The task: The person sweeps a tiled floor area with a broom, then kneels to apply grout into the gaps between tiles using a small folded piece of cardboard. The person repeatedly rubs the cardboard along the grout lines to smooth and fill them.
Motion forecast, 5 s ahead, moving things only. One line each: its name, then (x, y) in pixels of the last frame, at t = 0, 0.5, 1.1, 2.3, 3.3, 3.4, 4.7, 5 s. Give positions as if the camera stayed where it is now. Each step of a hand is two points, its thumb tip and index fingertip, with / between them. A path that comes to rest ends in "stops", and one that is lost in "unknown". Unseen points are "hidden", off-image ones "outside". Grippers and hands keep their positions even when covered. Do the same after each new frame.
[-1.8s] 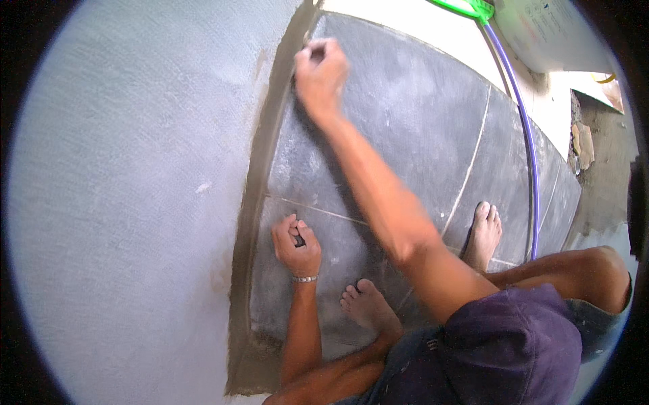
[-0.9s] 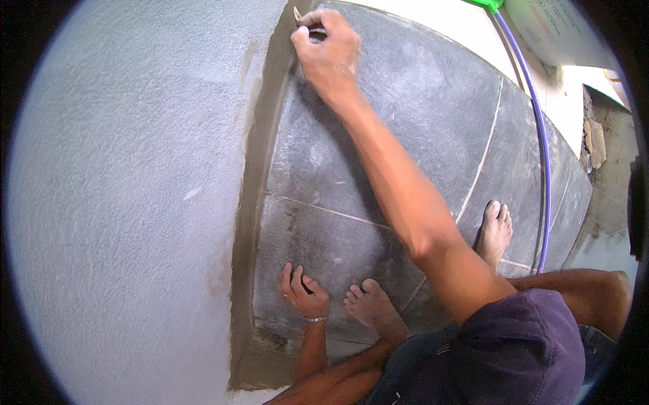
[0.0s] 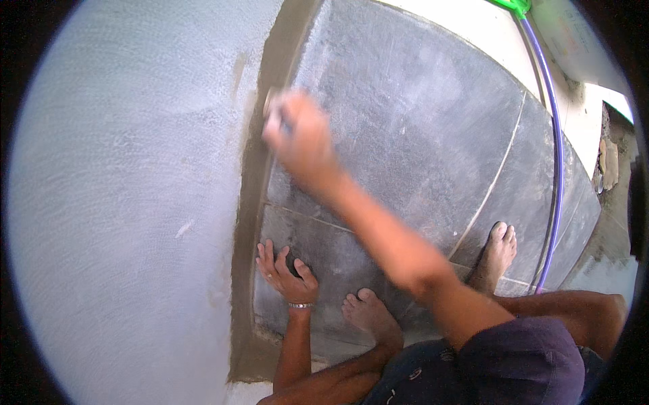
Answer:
small folded piece of cardboard: (271, 101) (287, 112) (250, 226) hidden (255, 161) (253, 168) (270, 123) (275, 115)
left hand: (297, 260)/(284, 248) (302, 290)/(291, 280) (302, 292)/(292, 281) stops
right hand: (278, 120)/(277, 113) (288, 119)/(294, 113) (260, 231)/(260, 218) (258, 183)/(259, 185) (261, 172)/(262, 173) (258, 176)/(259, 177) (270, 132)/(273, 129) (273, 121)/(275, 122)

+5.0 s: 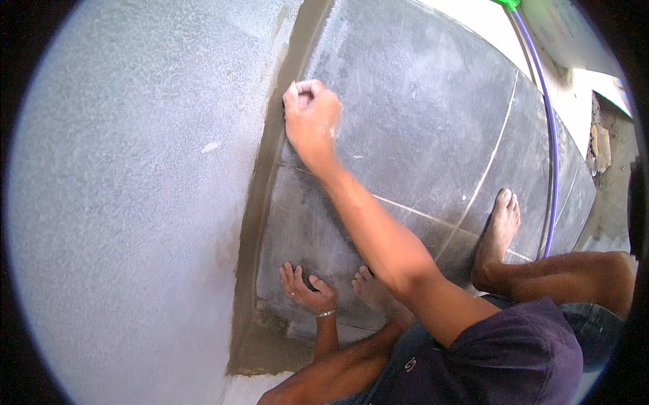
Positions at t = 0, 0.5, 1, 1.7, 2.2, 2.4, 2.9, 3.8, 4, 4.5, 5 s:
small folded piece of cardboard: (294, 86) (303, 52) (311, 43) (303, 28) (323, 67) (321, 16) (311, 13) outside outside outside outside
left hand: (312, 275)/(298, 266) (311, 276)/(299, 268) (311, 277)/(298, 269) (336, 158)/(323, 134) (329, 179)/(304, 156) (332, 175)/(304, 152) (336, 175)/(307, 149) (333, 159)/(314, 140) (336, 159)/(313, 139) (333, 161)/(314, 141) (335, 166)/(314, 146)
right hand: (292, 90)/(294, 93) (304, 55)/(305, 61) (311, 42)/(313, 47) (304, 39)/(307, 39) (325, 70)/(326, 67) (323, 27)/(327, 22) (308, 28)/(315, 23) outside outside outside (319, 9)/outside

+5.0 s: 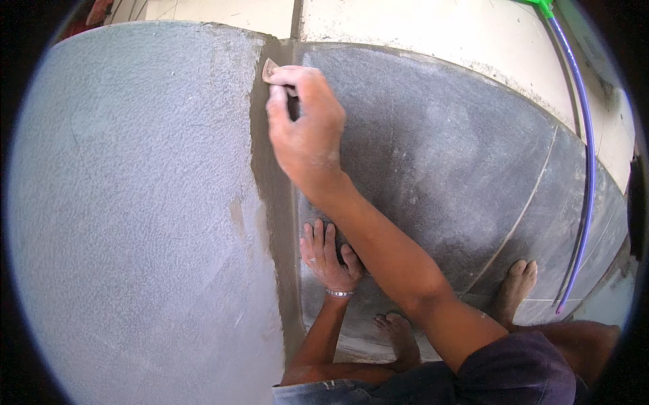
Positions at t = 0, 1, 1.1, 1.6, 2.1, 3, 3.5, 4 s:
small folded piece of cardboard: (271, 72) (286, 161) (283, 139) (274, 188) (281, 178) (290, 169) (294, 157) (312, 211)
left hand: (349, 246)/(329, 227) (352, 248)/(334, 231) (350, 265)/(340, 250) (400, 315)/(395, 304) (367, 269)/(352, 249) (367, 268)/(356, 252) (367, 268)/(355, 251) (362, 268)/(349, 256)
right hand: (284, 110)/(286, 97) (291, 164)/(292, 161) (291, 153)/(293, 149) (284, 188)/(284, 182) (291, 191)/(289, 187) (288, 163)/(292, 160) (299, 155)/(305, 150) (313, 206)/(316, 203)

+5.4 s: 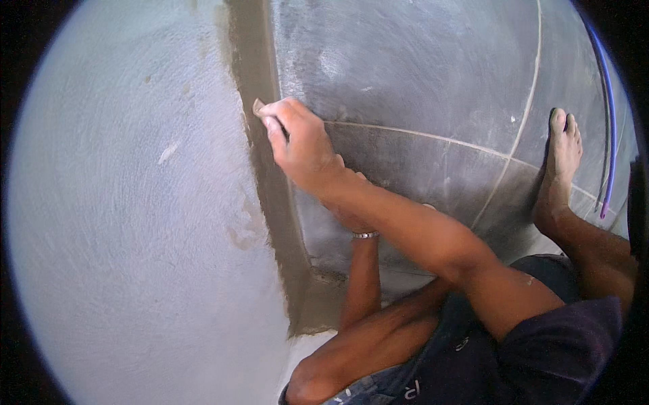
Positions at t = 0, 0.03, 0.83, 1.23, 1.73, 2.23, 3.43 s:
small folded piece of cardboard: (259, 108) (263, 101) (263, 85) (269, 59) (272, 26) (274, 30) (341, 148)
left hand: (371, 175)/(336, 157) (370, 175)/(336, 158) (368, 171)/(334, 157) (368, 170)/(337, 155) (359, 170)/(340, 152) (359, 170)/(339, 153) (331, 141)/(338, 139)
right hand: (263, 104)/(259, 96) (268, 102)/(265, 95) (269, 94)/(272, 90) (273, 65)/(279, 68) (277, 30)/(285, 31) (279, 40)/(285, 35) (344, 148)/(337, 141)

